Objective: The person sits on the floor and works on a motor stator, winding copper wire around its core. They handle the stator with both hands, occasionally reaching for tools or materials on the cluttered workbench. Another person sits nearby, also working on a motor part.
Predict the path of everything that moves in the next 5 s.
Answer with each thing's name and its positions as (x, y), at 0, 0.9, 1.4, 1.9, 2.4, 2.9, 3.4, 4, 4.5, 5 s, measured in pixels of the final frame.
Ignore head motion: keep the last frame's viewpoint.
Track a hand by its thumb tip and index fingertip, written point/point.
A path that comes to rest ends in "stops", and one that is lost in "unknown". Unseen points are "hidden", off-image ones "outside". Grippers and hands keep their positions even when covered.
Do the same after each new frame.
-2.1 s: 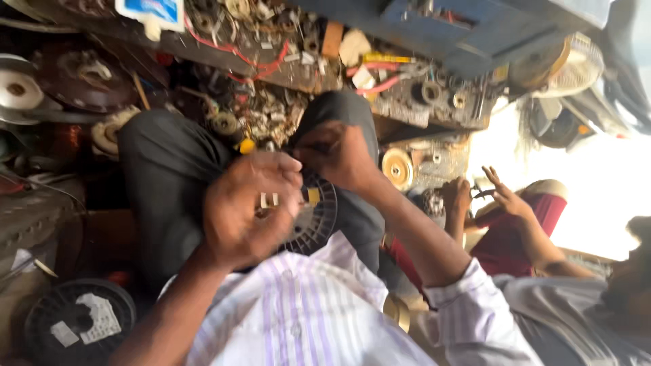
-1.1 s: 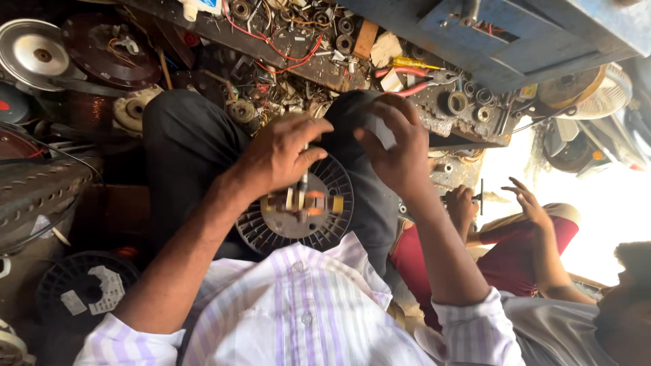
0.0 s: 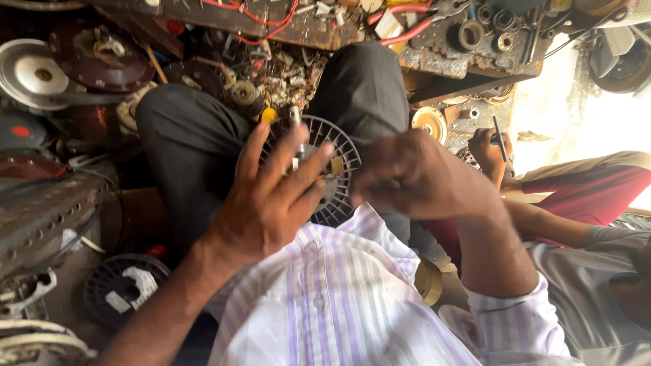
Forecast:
left hand: (315, 197)/(316, 187) (316, 144)/(314, 138) (330, 169)/(327, 153) (318, 187)/(312, 182) (325, 188)/(331, 166) (308, 157)/(309, 140) (293, 145)/(297, 139) (309, 154)/(304, 150) (317, 189)/(313, 179) (297, 154)/(305, 143)
right hand: (369, 199)/(364, 200) (329, 111)/(324, 105) (390, 116)/(409, 107) (326, 103)/(337, 96) (372, 152)/(371, 143) (369, 231)/(350, 224) (314, 202)/(317, 199) (312, 120)/(315, 111) (352, 150)/(357, 142) (345, 227)/(345, 224)

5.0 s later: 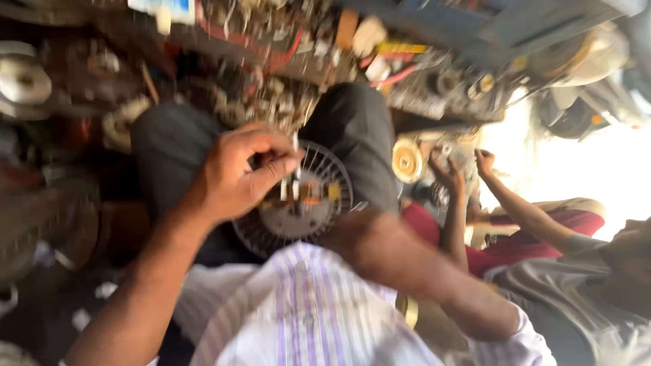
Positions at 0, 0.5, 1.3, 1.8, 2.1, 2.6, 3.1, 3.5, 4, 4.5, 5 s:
motor stator with copper windings: (302, 192) (291, 191) (303, 177) (297, 185) (301, 185) (296, 186) (294, 193) (306, 184) (299, 172) (292, 187) (298, 183)
left hand: (295, 172)/(303, 161) (300, 163)/(296, 152) (312, 186)/(310, 158) (291, 163)/(296, 157) (308, 206)/(311, 197) (292, 153)/(292, 145) (320, 156)/(307, 148) (313, 208)/(313, 200) (302, 189)/(304, 183) (286, 156)/(287, 150) (300, 212)/(303, 198)
right hand: (337, 245)/(337, 242) (322, 185)/(315, 176) (353, 229)/(353, 228) (311, 220)/(318, 217) (352, 187)/(352, 178) (320, 220)/(315, 217) (325, 148)/(324, 145) (338, 165)/(340, 156) (354, 214)/(337, 209) (314, 228)/(305, 223) (326, 148)/(326, 142)

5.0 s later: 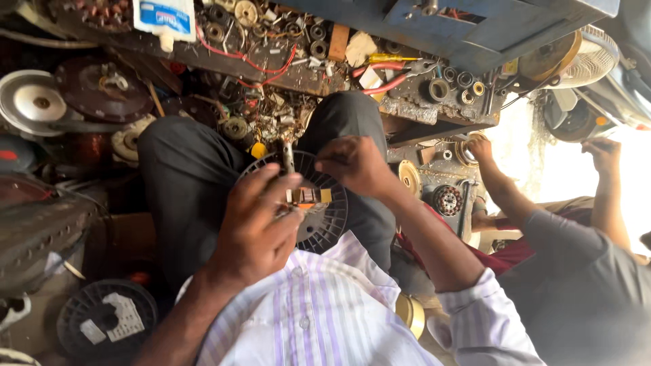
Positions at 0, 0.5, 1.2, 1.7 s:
motor stator with copper windings: (294, 197) (297, 215) (307, 223) (320, 217)
left hand: (296, 224)/(298, 211) (281, 213)/(280, 188) (307, 201)/(305, 193) (282, 225)/(271, 203)
right hand: (320, 166)/(321, 160) (349, 175)/(318, 175) (331, 192)/(311, 195) (365, 194)/(332, 191)

